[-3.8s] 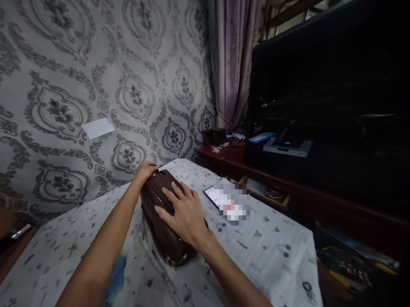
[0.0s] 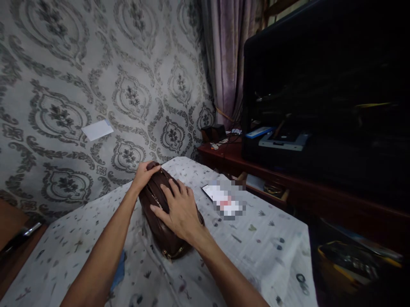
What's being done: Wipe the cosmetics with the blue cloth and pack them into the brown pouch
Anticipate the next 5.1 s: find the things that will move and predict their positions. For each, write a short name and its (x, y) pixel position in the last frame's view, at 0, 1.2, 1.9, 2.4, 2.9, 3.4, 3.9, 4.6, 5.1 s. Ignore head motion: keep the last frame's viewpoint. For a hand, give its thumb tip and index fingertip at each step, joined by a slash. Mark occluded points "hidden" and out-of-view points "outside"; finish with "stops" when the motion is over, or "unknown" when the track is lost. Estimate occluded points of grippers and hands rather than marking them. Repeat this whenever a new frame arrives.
left hand: (161, 166)/(158, 171) (144, 176)/(145, 181) (147, 177)/(149, 178) (159, 170)/(154, 168) (157, 160)/(155, 160) (160, 168)/(156, 170) (161, 172)/(157, 175) (165, 173)/(162, 176) (164, 174)/(162, 177)
right hand: (152, 205)/(162, 185) (157, 206)/(156, 194) (162, 205)/(162, 190) (168, 204)/(169, 193) (170, 203)/(169, 193) stops

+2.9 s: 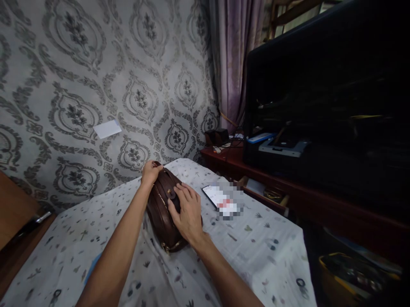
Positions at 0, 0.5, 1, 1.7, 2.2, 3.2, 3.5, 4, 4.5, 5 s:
left hand: (161, 160)/(159, 159) (163, 166)/(160, 168) (165, 170)/(161, 173) (168, 171)/(165, 174) (168, 172)/(165, 174) (160, 181)/(154, 182) (153, 179)/(150, 185) (156, 184)/(153, 191) (159, 184)/(155, 192) (169, 180)/(170, 175)
right hand: (171, 199)/(171, 189) (171, 200)/(171, 189) (171, 201)/(171, 190) (172, 199)/(172, 188) (173, 199)/(172, 190) (173, 200)/(174, 189) (170, 201)/(173, 188) (172, 199)/(173, 188) (167, 202)/(173, 188) (182, 197)/(185, 186)

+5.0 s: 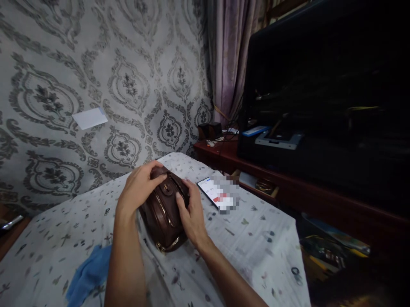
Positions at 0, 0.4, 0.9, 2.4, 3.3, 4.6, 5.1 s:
left hand: (165, 175)/(165, 170) (170, 169)/(168, 175) (175, 175)/(170, 182) (153, 184)/(149, 194) (156, 188)/(148, 200) (171, 178)/(169, 175) (177, 184)/(176, 185)
right hand: (179, 193)/(181, 181) (186, 191)/(183, 183) (185, 192)/(182, 183) (162, 216)/(177, 191) (176, 223)/(188, 184) (174, 219)/(188, 187) (174, 220)/(187, 188)

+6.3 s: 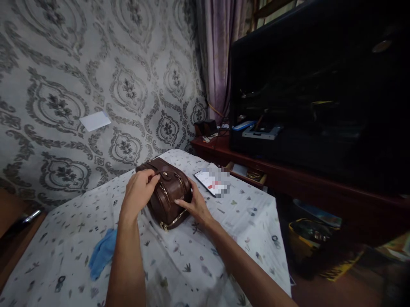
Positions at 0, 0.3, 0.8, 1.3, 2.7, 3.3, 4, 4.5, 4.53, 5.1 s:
left hand: (159, 175)/(153, 185) (162, 180)/(153, 188) (162, 180)/(153, 189) (166, 186)/(153, 193) (164, 201)/(162, 175) (179, 187)/(181, 172) (179, 186)/(179, 175) (177, 187)/(179, 175) (177, 186)/(179, 175) (177, 173)/(177, 172)
right hand: (174, 200)/(185, 176) (175, 200)/(185, 176) (174, 203)/(185, 175) (173, 201)/(185, 175) (169, 200)/(186, 174) (182, 194)/(184, 175) (187, 185)/(183, 180) (184, 188)/(182, 180) (183, 190)/(183, 179) (179, 195)/(182, 179)

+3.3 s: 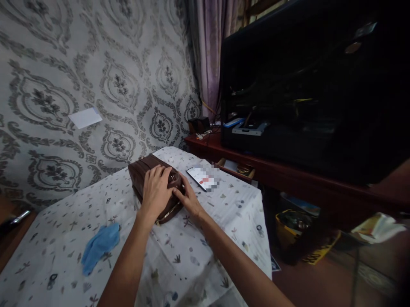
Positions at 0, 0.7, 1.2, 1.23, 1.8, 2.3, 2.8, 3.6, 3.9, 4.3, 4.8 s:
left hand: (170, 182)/(172, 168) (170, 182)/(170, 171) (168, 182)/(170, 171) (168, 182)/(170, 171) (168, 169)/(168, 167) (170, 170)/(170, 178) (178, 187)/(179, 178) (176, 219)/(182, 204) (174, 219)/(177, 202) (178, 219)/(178, 208) (178, 218)/(179, 208)
right hand: (173, 189)/(176, 171) (178, 180)/(175, 175) (175, 184)/(174, 176) (174, 185)/(174, 175) (170, 190)/(174, 175) (170, 189)/(174, 175) (170, 190)/(174, 175) (171, 190)/(174, 176) (170, 189)/(173, 176) (178, 181)/(175, 178) (179, 176)/(180, 176)

